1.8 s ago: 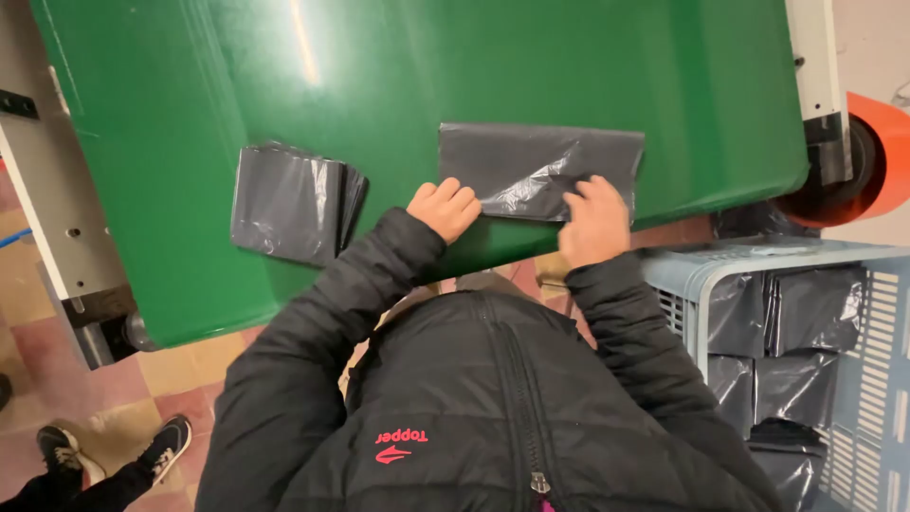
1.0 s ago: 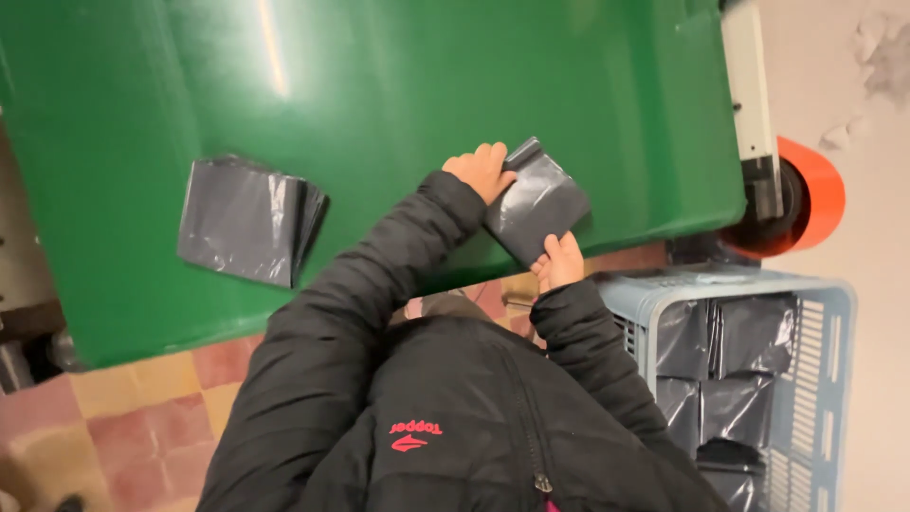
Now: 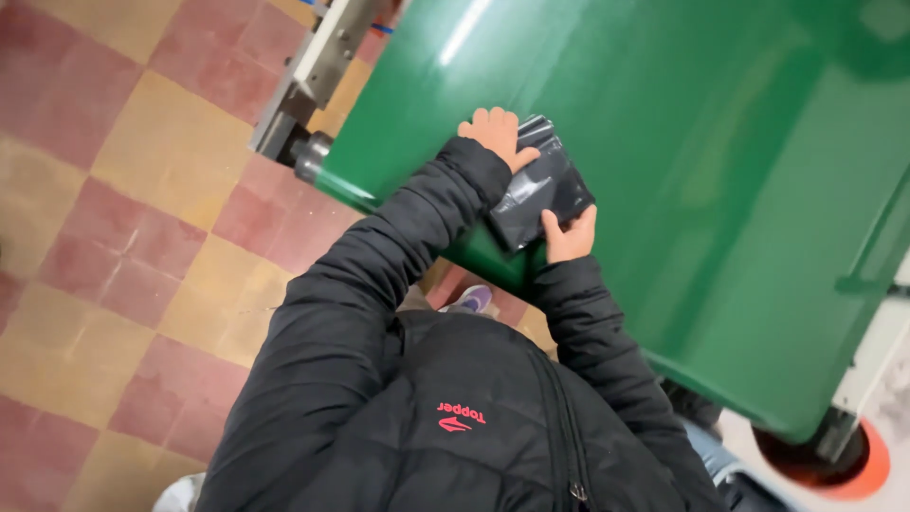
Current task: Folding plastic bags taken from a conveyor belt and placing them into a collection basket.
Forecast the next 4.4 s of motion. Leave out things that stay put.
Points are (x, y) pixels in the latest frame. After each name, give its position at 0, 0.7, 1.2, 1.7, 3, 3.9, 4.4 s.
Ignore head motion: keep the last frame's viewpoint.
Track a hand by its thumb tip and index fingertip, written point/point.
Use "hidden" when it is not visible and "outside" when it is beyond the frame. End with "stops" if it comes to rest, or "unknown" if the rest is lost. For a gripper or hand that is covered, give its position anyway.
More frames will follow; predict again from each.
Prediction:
black plastic bag: (534, 187) (575, 231) (724, 452) hidden hidden hidden hidden
black plastic bag: (540, 188) (654, 295) outside (803, 488) stops
black plastic bag: hidden hidden hidden (712, 164) (633, 96) (579, 97) (564, 108)
left hand: (536, 156)/(508, 127) (665, 291)/(694, 277) (852, 507)/outside (639, 399)/(655, 383) (561, 19)/(558, 28) (618, 70)/(616, 44) (500, 1)/(539, 38)
right hand: (544, 213)/(569, 192) (665, 311)/(711, 266) outside (731, 511)/(708, 504) (720, 147)/(730, 141) (639, 56)/(653, 37) (669, 126)/(678, 112)

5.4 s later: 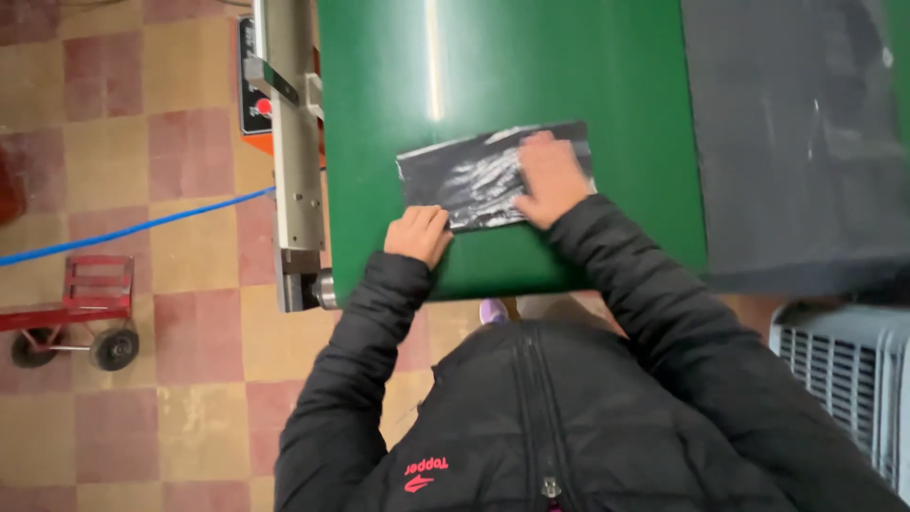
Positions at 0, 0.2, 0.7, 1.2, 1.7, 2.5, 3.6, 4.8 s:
black plastic bag: (491, 178) (504, 176) (523, 167) (499, 195) stops
black plastic bag: (796, 135) (796, 135) (796, 135) (796, 135) (854, 63) (790, 74) (862, 49) (694, 107)
left hand: (453, 240)/(446, 208) (470, 245)/(467, 243) (489, 180)/(473, 182) (738, 255)/(773, 239) (876, 150)/(880, 141) (733, 9)/(709, 10) (756, 127)/(754, 122) (669, 106)/(653, 95)
right hand: (514, 199)/(523, 146) (483, 255)/(475, 213) (560, 198)/(547, 188) (801, 262)/(777, 255) outside outside (847, 117)/(847, 75) (710, 120)/(718, 89)

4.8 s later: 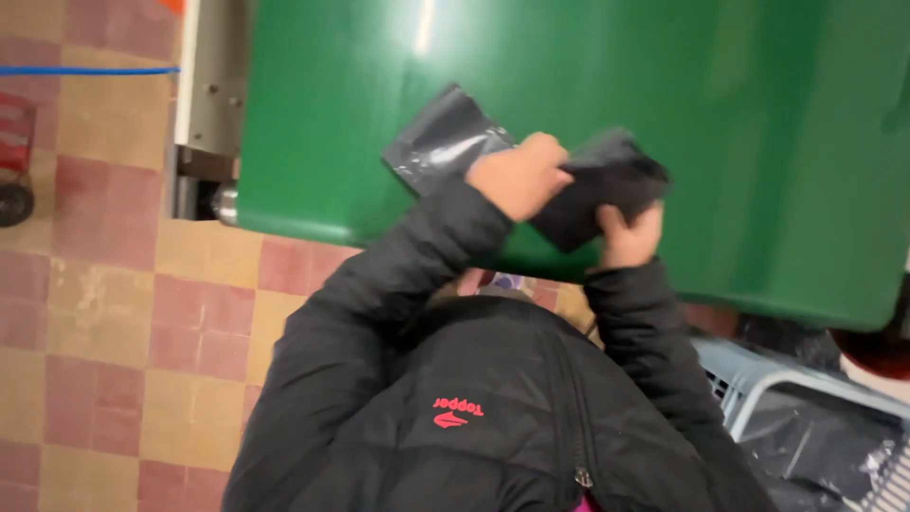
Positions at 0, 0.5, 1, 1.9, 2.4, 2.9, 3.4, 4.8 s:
black plastic bag: (445, 142) (457, 177) (470, 219) hidden hidden hidden hidden hidden
black plastic bag: (597, 189) (460, 157) (549, 277) outside (637, 429) (606, 511) hidden hidden
black plastic bag: hidden hidden hidden hidden hidden outside (350, 101) (428, 30)
left hand: (569, 180)/(559, 163) (446, 137)/(417, 112) (529, 265)/(548, 245) outside (606, 370)/(627, 370) (442, 296)/(453, 271) (308, 224)/(322, 202) outside
right hand: (611, 206)/(629, 179) (475, 177)/(512, 153) (550, 287)/(633, 239) outside (621, 445)/(643, 444) (632, 497)/(649, 500) (408, 317)/(412, 269) outside

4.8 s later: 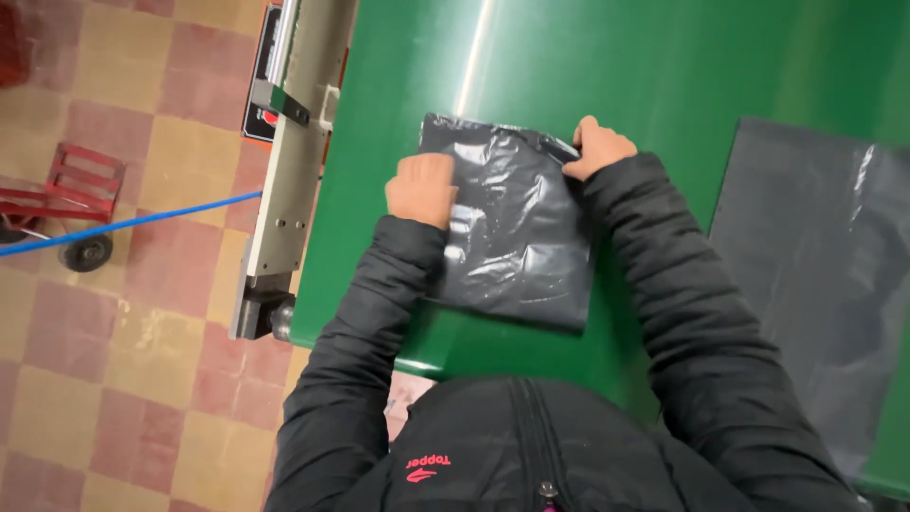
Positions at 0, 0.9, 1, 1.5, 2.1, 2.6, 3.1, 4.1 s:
black plastic bag: (509, 220) (507, 220) (509, 213) (472, 218) (495, 212) (460, 210) (586, 244) (586, 244)
black plastic bag: (810, 284) (810, 284) (810, 284) (810, 284) (810, 284) (810, 284) (813, 258) (788, 225)
left hand: (455, 190)/(449, 167) (426, 192)/(414, 160) (494, 196)/(491, 160) (412, 284)/(401, 217) (431, 204)/(430, 206) (433, 207)/(410, 209) (755, 404)/(792, 408) (789, 173)/(763, 166)
right hand: (567, 163)/(582, 134) (546, 271)/(555, 243) (507, 233)/(520, 188) (522, 248)/(556, 207) (506, 256)/(502, 253) (572, 356)/(550, 351) (759, 442)/(793, 411) outside

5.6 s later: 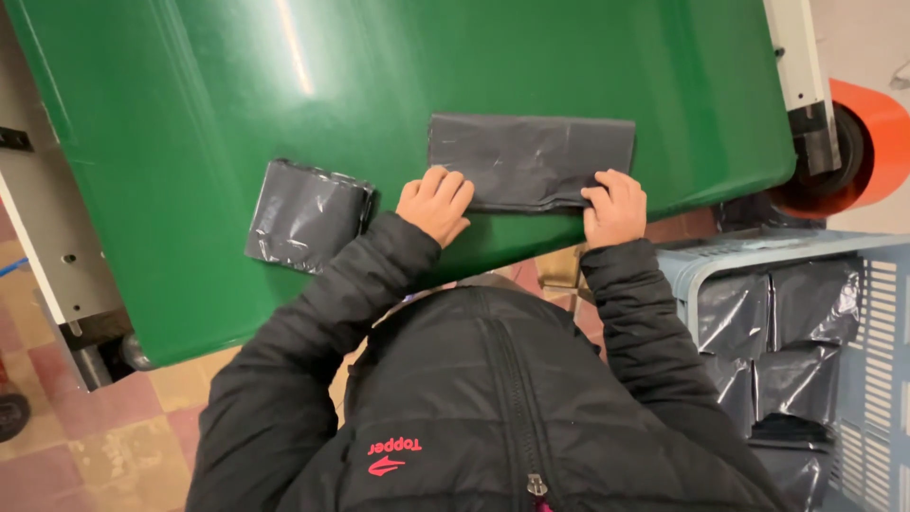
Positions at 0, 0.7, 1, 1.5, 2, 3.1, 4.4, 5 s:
black plastic bag: (309, 216) (309, 216) (309, 216) (309, 216) hidden (630, 484) hidden hidden
black plastic bag: (530, 164) (594, 187) (599, 194) (392, 245) (258, 267) outside outside hidden
left hand: (464, 220)/(470, 183) (560, 129)/(548, 172) (580, 165)/(564, 149) (367, 239)/(352, 221) (265, 245)/(227, 227) (517, 455)/(536, 444) (438, 446)/(438, 427) (306, 388)/(284, 370)
right hand: (592, 208)/(586, 196) (602, 230)/(602, 216) (609, 228)/(606, 211) (436, 249)/(445, 217) (314, 267)/(337, 238) outside (598, 483)/(600, 452) outside/(649, 505)

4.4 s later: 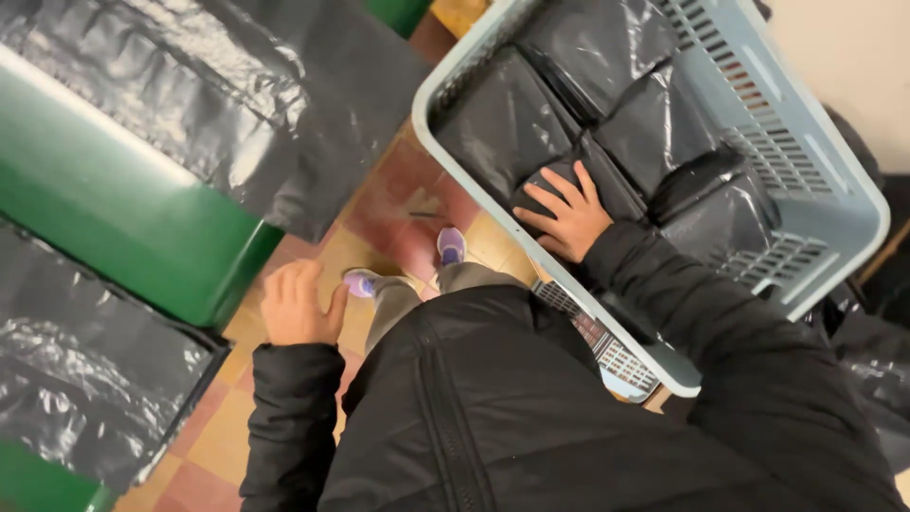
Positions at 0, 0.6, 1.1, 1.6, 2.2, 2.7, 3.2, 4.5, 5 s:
black plastic bag: (92, 363) (92, 363) outside outside (37, 232) outside outside (54, 303) (147, 256)
left hand: (348, 284)/(329, 266) (245, 317)/(195, 307) (224, 365)/(216, 353) (127, 370)/(120, 373) (13, 239)/(17, 251) outside (59, 197)/(72, 183) (173, 325)/(167, 320) (146, 259)/(163, 269)
right hand: (540, 242)/(519, 211) (554, 219)/(542, 210) (301, 312)/(249, 306) (238, 302)/(201, 295) (118, 91)/(118, 82) (49, 102)/(5, 66) (55, 138)/(43, 125) (183, 316)/(126, 299) (238, 226)/(229, 223)

